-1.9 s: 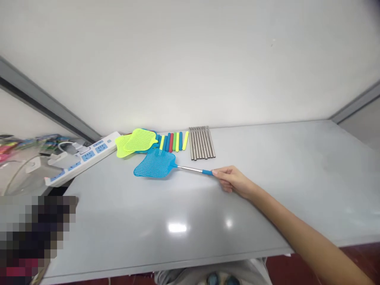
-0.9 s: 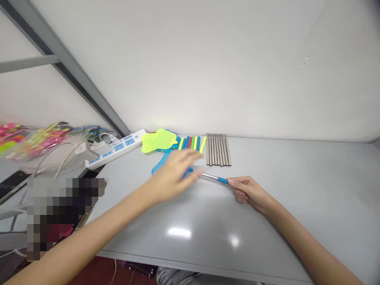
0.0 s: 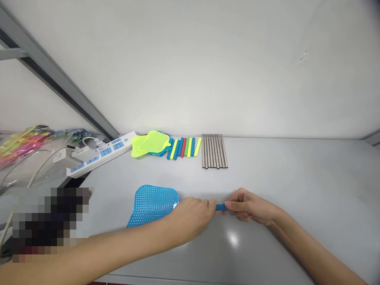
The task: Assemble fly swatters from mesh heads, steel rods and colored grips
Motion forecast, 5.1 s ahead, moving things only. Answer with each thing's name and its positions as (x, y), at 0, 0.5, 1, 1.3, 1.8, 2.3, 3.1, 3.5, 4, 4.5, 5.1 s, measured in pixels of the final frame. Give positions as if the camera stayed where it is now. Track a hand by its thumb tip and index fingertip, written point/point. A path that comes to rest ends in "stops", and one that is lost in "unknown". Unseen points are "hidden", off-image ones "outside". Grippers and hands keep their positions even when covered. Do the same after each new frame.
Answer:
blue fly swatter with steel rod and blue grip: (186, 207) (191, 196) (188, 205) (186, 208) (199, 192) (202, 172) (204, 173) (203, 172) (203, 174) (202, 174) (204, 177)
left hand: (209, 213)/(207, 215) (213, 203)/(207, 205) (195, 216)/(202, 217) (194, 222)/(201, 220) (210, 198)/(212, 201) (186, 167)/(181, 151) (181, 164)/(181, 169) (181, 163)/(179, 169) (180, 163)/(180, 168) (180, 164)/(179, 170) (183, 168)/(179, 176)
right hand: (229, 204)/(228, 217) (232, 199)/(229, 210) (231, 204)/(232, 217) (228, 207)/(230, 223) (235, 190)/(234, 205) (239, 180)/(234, 193) (241, 178)/(237, 191) (240, 178)/(234, 191) (240, 179)/(234, 192) stops

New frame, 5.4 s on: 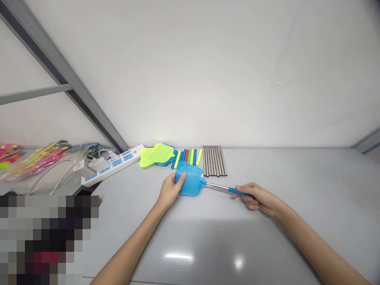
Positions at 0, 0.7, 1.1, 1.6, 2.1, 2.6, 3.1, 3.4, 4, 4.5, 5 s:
left hand: (186, 176)/(183, 183) (185, 174)/(184, 181) (185, 174)/(184, 181) (185, 175)/(183, 182) (185, 175)/(184, 179) (184, 175)/(181, 181) (187, 176)/(183, 180) (188, 177)/(186, 177) stops

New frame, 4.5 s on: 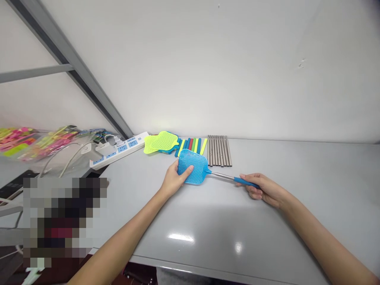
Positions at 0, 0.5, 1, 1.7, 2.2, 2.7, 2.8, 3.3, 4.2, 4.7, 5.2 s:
blue fly swatter with steel rod and blue grip: (210, 173) (210, 172) (209, 171) (221, 186) (221, 199) (218, 206) (218, 206) (215, 204) (212, 202) stops
left hand: (193, 167)/(191, 165) (193, 167)/(191, 163) (192, 166)/(190, 163) (200, 174)/(197, 162) (220, 201)/(226, 186) (219, 211)/(220, 215) (219, 211)/(219, 216) (218, 207)/(219, 215) (215, 205)/(212, 211) stops
right hand: (242, 175)/(240, 187) (243, 175)/(239, 185) (243, 174)/(250, 184) (236, 195)/(228, 200) (229, 202)/(230, 213) (227, 210)/(230, 222) (228, 211)/(231, 222) (226, 208)/(232, 219) stops

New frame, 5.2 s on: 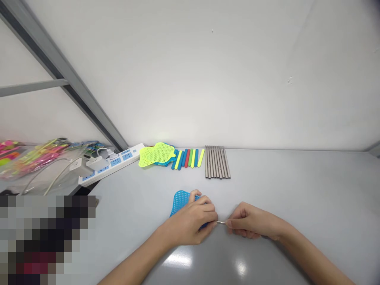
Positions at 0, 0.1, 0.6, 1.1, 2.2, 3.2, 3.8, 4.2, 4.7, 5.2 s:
blue fly swatter with steel rod and blue grip: (211, 219) (211, 219) (207, 212) (210, 218) (207, 218) (202, 215) (199, 212) (199, 211) (202, 201) (204, 193)
left hand: (214, 222)/(212, 230) (214, 221)/(211, 231) (218, 218)/(218, 222) (212, 228)/(221, 232) (215, 224)/(216, 234) (212, 218)/(209, 228) (209, 214)/(204, 225) (214, 217)/(209, 224) (228, 232)/(238, 227) (228, 216)/(231, 233)
right hand: (229, 224)/(236, 238) (229, 223)/(237, 237) (231, 218)/(231, 230) (226, 220)/(228, 237) (228, 224)/(235, 238) (227, 222)/(237, 236) (227, 220)/(238, 233) (230, 220)/(236, 234) (228, 213)/(232, 228) (228, 206)/(232, 221)

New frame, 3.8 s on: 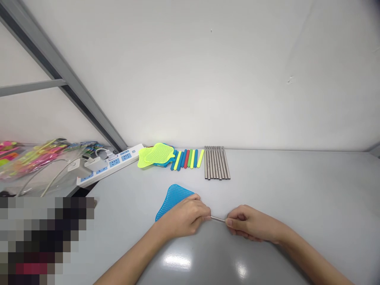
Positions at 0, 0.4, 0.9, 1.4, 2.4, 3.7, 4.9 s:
blue fly swatter with steel rod and blue grip: (198, 213) (198, 212) (201, 202) (203, 194) (199, 199) (191, 217) (183, 202)
left hand: (209, 216)/(203, 227) (213, 219)/(209, 226) (227, 234)/(237, 229) (228, 217)/(231, 235) (223, 208)/(222, 230) (216, 222)/(201, 237) (202, 206)/(185, 217)
right hand: (227, 221)/(238, 235) (229, 221)/(235, 236) (228, 214)/(232, 229) (228, 207)/(232, 222) (225, 215)/(228, 233) (221, 231)/(231, 245) (228, 224)/(239, 238)

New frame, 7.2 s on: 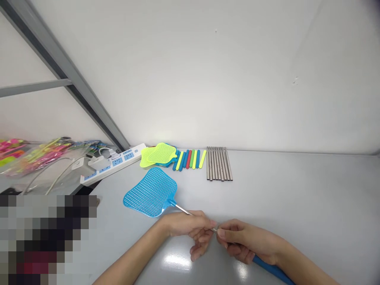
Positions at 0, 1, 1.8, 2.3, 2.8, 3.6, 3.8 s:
blue fly swatter with steel rod and blue grip: (176, 205) (174, 193) (174, 193) (171, 200) (171, 196) (165, 189) (163, 189)
left hand: (218, 222)/(202, 238) (207, 205)/(195, 227) (220, 215)/(217, 239) (225, 219)/(224, 248) (223, 220)/(206, 232) (209, 206)/(194, 222) (206, 206)/(192, 222)
right hand: (220, 232)/(229, 244) (222, 225)/(224, 239) (226, 225)/(227, 241) (225, 227)/(228, 246) (224, 228)/(232, 243) (219, 222)/(227, 237) (218, 223)/(228, 238)

